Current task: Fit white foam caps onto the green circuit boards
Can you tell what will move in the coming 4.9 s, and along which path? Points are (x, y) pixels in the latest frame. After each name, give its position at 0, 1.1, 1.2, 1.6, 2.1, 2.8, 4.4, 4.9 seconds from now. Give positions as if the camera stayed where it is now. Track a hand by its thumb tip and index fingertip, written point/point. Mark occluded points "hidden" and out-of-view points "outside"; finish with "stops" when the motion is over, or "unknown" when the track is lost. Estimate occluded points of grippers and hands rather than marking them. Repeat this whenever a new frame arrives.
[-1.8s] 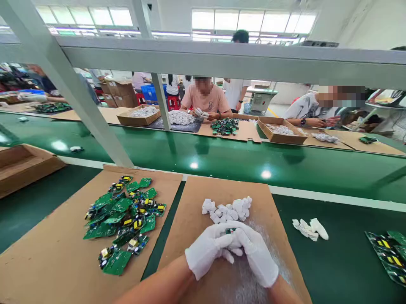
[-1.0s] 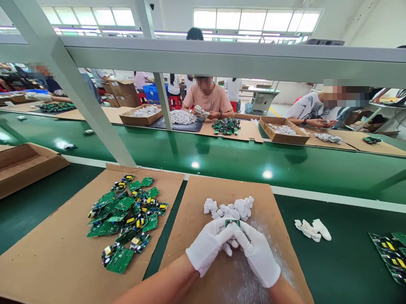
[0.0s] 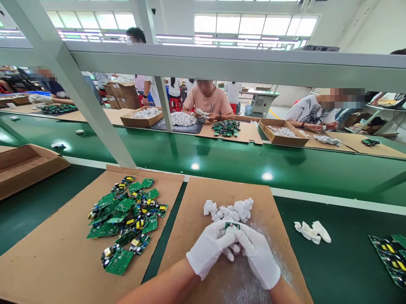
green circuit board with white foam: (232, 227) (215, 173) (215, 171) (194, 169) (137, 164) stops
left hand: (239, 232)/(240, 234) (217, 168)/(215, 166) (216, 167)/(215, 166) (213, 172)/(210, 165) (205, 211)/(208, 198) (186, 226)/(192, 209) (218, 204)/(225, 216) (221, 213)/(227, 211)
right hand: (237, 228)/(226, 226) (241, 227)/(231, 211) (240, 228)/(229, 210) (243, 227)/(239, 228) (242, 223)/(245, 212) (241, 231)/(243, 230) unknown

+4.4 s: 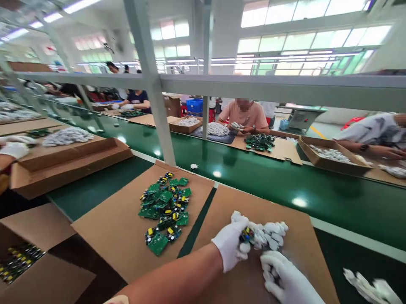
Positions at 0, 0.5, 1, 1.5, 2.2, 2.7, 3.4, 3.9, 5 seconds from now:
green circuit board: (246, 236) (253, 237) (256, 238) (257, 240) (258, 239) (259, 247) (261, 244) (258, 243) (270, 250)
white foam cap: hidden (280, 264) (278, 257) (272, 247) (270, 245) (266, 248) (269, 251) hidden (270, 261)
left hand: (251, 217)/(256, 230) (253, 226)/(259, 226) (261, 236)/(261, 236) (261, 239)/(263, 236) (264, 243)/(269, 236) (264, 254)/(268, 235) (268, 247)/(275, 245) (273, 251)/(272, 254) (269, 246)/(277, 249)

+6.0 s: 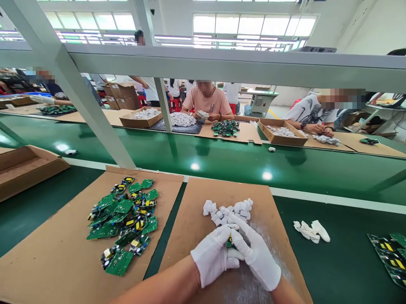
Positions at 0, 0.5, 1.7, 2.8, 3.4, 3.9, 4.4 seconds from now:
green circuit board: (231, 240) (231, 232) (232, 227) (234, 228) (232, 225) hidden (190, 185)
white foam cap: hidden hidden (232, 235) (236, 235) (232, 233) (224, 195) (200, 189)
left hand: (232, 229)/(239, 231) (238, 231)/(241, 229) (237, 231)/(244, 235) (240, 233)/(247, 232) (236, 229)/(238, 230) (222, 189)/(219, 182) unknown
right hand: (233, 234)/(230, 213) (232, 235)/(229, 215) (240, 226)/(225, 226) (237, 229)/(225, 228) (242, 224)/(232, 215) (244, 227)/(240, 216) (245, 228)/(246, 230)

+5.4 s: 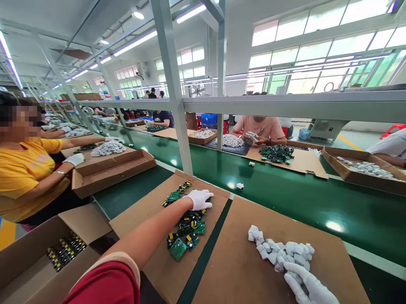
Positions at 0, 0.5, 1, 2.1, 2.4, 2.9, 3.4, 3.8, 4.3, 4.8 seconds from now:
green circuit board: (185, 186) (187, 185) (214, 185) (274, 254) (278, 259) (278, 260) (280, 262) (278, 262) (280, 261) (286, 266)
white foam cap: hidden hidden (294, 273) (294, 266) (286, 269) (289, 267) (291, 267) (290, 268) (286, 274) (289, 275)
left hand: (212, 206)/(214, 196) (189, 181)/(187, 178) (218, 190)/(215, 181) (283, 265)/(280, 244) (290, 275)/(294, 264) (286, 266)/(286, 245) (289, 265)/(295, 264) (285, 259)/(289, 261) (292, 264)/(292, 270) (291, 267)/(300, 268)

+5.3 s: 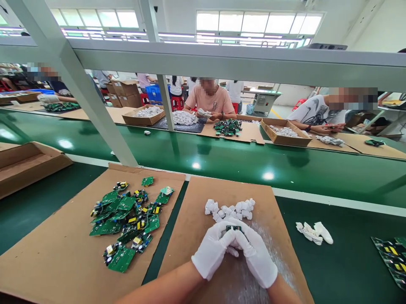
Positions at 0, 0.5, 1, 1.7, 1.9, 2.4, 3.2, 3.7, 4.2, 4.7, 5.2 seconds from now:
green circuit board: (233, 229) (238, 243) (237, 237) (235, 226) (237, 225) (240, 227) (239, 224) (240, 224) (243, 227) hidden (192, 169)
white foam cap: (235, 237) (243, 240) (241, 235) (237, 234) (236, 233) (243, 232) (241, 233) (241, 233) (244, 235) hidden (192, 169)
left hand: (240, 231)/(242, 228) (233, 227)/(242, 231) (235, 230)/(239, 231) (240, 232)/(242, 231) (235, 225)/(242, 230) (244, 244)/(248, 233) (240, 231)/(243, 231) (233, 224)/(241, 231) (239, 231)/(246, 231) (220, 191)/(221, 188) unknown
right hand: (235, 231)/(227, 217) (242, 228)/(233, 211) (239, 231)/(231, 215) (238, 228)/(225, 225) (237, 228)/(227, 222) (239, 231)/(231, 236) (240, 226)/(227, 229) (242, 224)/(229, 226) (238, 228)/(227, 227) (242, 226)/(236, 212) (240, 228)/(233, 212)

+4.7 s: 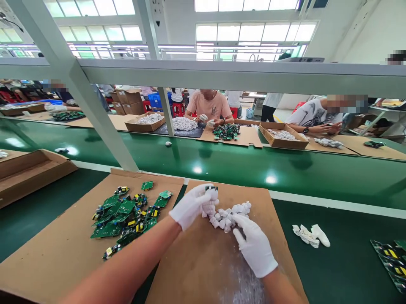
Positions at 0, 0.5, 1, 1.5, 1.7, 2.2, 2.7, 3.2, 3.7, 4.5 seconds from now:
green circuit board: (148, 186) (148, 186) (148, 186) (147, 187) (161, 178) (219, 217) (222, 225) stops
white foam cap: hidden hidden hidden hidden hidden (236, 243) (243, 225) (248, 224) (239, 230) (241, 231)
right hand: (238, 228)/(232, 215) (236, 231)/(229, 215) (230, 230)/(228, 219) (229, 235)/(226, 227) (230, 238)/(227, 233) (235, 244)/(234, 244) (241, 227)/(241, 218) (254, 219)/(245, 215) (243, 228)/(237, 224) (247, 226)/(238, 227)

